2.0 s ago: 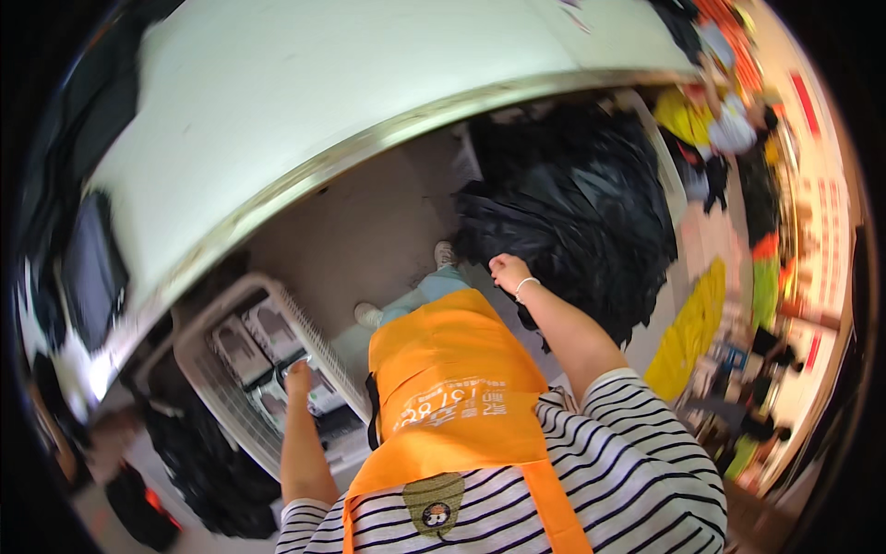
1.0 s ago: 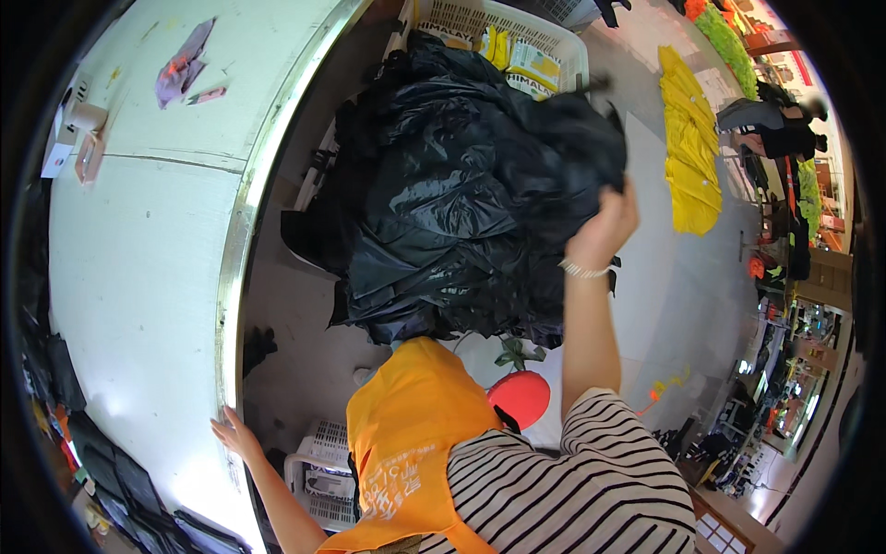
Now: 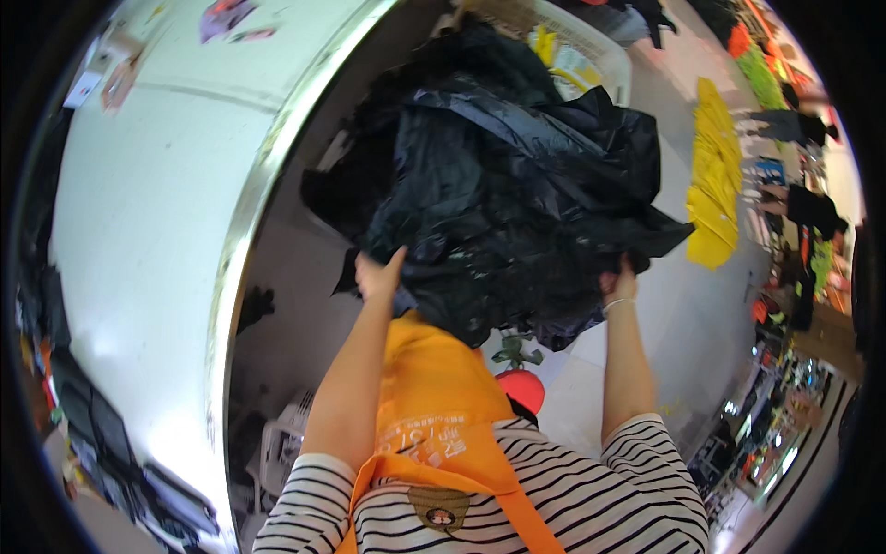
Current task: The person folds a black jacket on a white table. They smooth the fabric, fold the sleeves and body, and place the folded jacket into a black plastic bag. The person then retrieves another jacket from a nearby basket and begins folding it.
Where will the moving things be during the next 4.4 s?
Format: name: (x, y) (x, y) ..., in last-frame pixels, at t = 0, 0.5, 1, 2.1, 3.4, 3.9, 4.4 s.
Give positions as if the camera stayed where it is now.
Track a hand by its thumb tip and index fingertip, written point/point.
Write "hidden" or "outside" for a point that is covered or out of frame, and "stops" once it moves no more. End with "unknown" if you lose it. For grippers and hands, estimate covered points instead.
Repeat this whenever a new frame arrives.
black hooded jacket: (505, 215) (494, 197) outside outside outside (223, 475) (193, 472)
left hand: (408, 252)/(374, 243) (375, 286)/(380, 265) outside/(277, 548) outside unknown
right hand: (621, 253)/(615, 260) (492, 230)/(483, 189) (402, 321)/(391, 266) outside unknown

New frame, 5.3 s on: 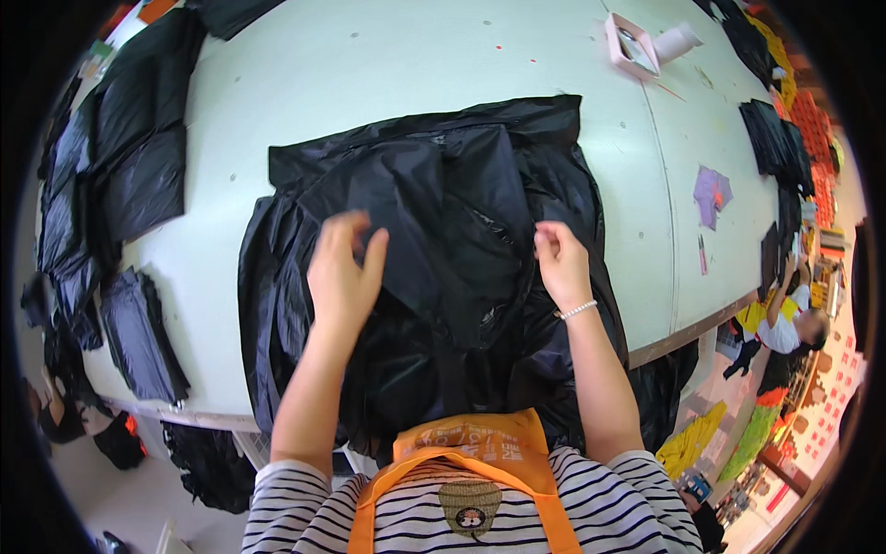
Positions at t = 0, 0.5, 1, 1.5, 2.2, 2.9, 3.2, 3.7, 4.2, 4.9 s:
black hooded jacket: (436, 284) (422, 305) (424, 300) (440, 301) (473, 287) (435, 295) (437, 288) (457, 293) (452, 293) (526, 271)
left hand: (385, 240)/(367, 233) (401, 302)/(409, 289) (410, 314)/(414, 305) (395, 290)/(413, 280) (333, 269)/(331, 269) (352, 221)/(310, 185) (454, 350)/(458, 341) (445, 316)/(456, 299) (376, 286)/(362, 240) (520, 179)/(517, 153)
right hand: (534, 234)/(537, 229) (523, 227)/(504, 219) (572, 218)/(604, 194) (411, 305)/(417, 307) (582, 252)/(579, 245) (502, 287)/(499, 263) (501, 285)/(497, 263) (527, 261)/(534, 255) (494, 240)/(501, 220) (685, 238)/(698, 229)

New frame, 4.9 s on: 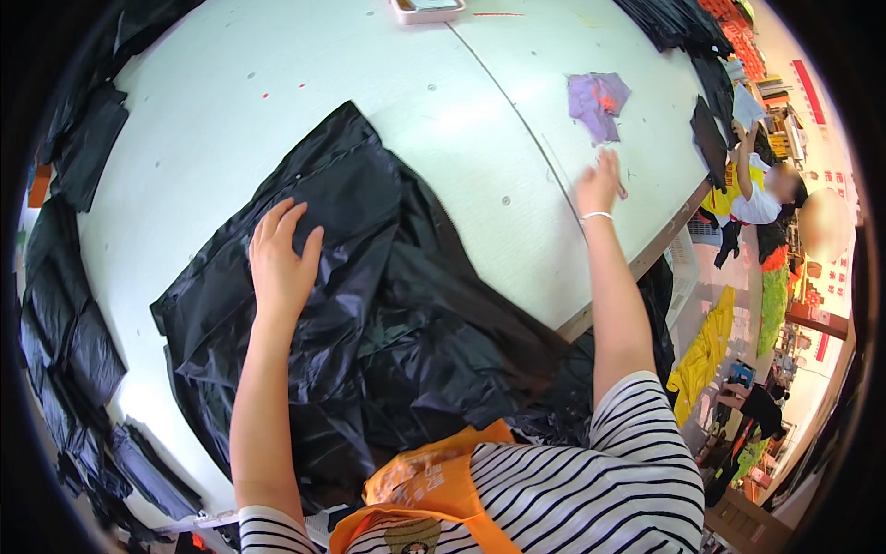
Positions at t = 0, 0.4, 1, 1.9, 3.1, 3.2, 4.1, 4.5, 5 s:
black hooded jacket: (363, 319) (342, 308) (321, 291) (318, 286) (313, 287) (313, 287) (316, 306) stops
pink thread snips: (619, 184) (596, 161) (383, 125) (372, 108) (331, 128) (330, 128) (357, 131) (370, 112) (336, 136)
left hand: (313, 231)/(300, 206) (361, 160)/(342, 152) (354, 141)/(358, 133) (343, 147)/(345, 144) (337, 145)/(346, 140) (337, 146)/(346, 141) (336, 147)/(341, 143) (330, 147)/(333, 146) (338, 146)/(339, 145)
right hand: (585, 168)/(597, 150) (586, 169)/(593, 162) (367, 149)/(372, 142) (375, 118)/(380, 118) (348, 138)/(358, 139) (347, 138)/(358, 138) (346, 145)/(361, 133) (373, 121)/(382, 126) (353, 142)/(362, 144)

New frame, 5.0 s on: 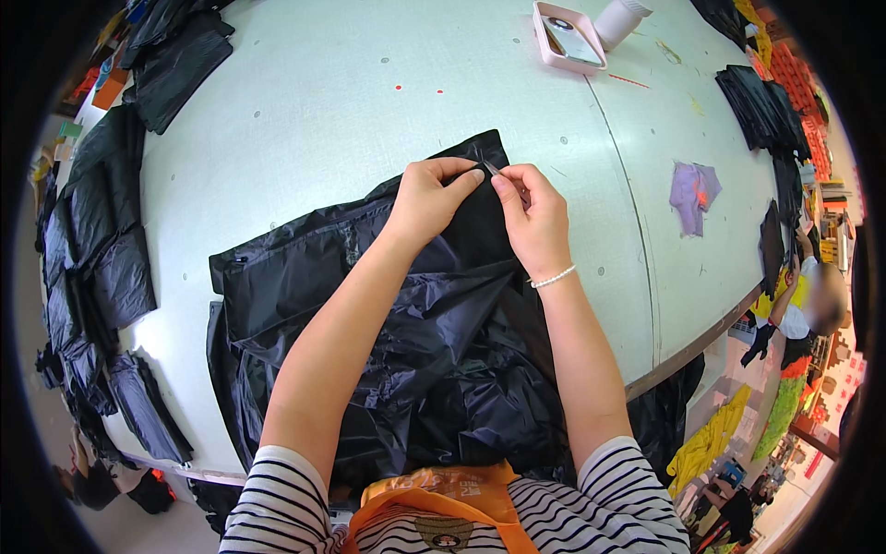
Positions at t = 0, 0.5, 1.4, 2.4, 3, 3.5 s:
black hooded jacket: (415, 325) (360, 356) (286, 382) (290, 375) (288, 378) (331, 375)
pink thread snips: (498, 175) (530, 179) (243, 241) (244, 236) (240, 259) (598, 221)
left hand: (476, 175)/(473, 172) (274, 263)/(252, 256) (240, 292)/(238, 278) (246, 273)/(249, 265) (242, 273)/(243, 263) (315, 360)/(281, 325)
right hand: (496, 178)/(501, 182) (529, 193)/(547, 175) (238, 264)/(238, 261) (236, 253)/(248, 244) (243, 270)/(255, 260) (586, 228)/(598, 217)

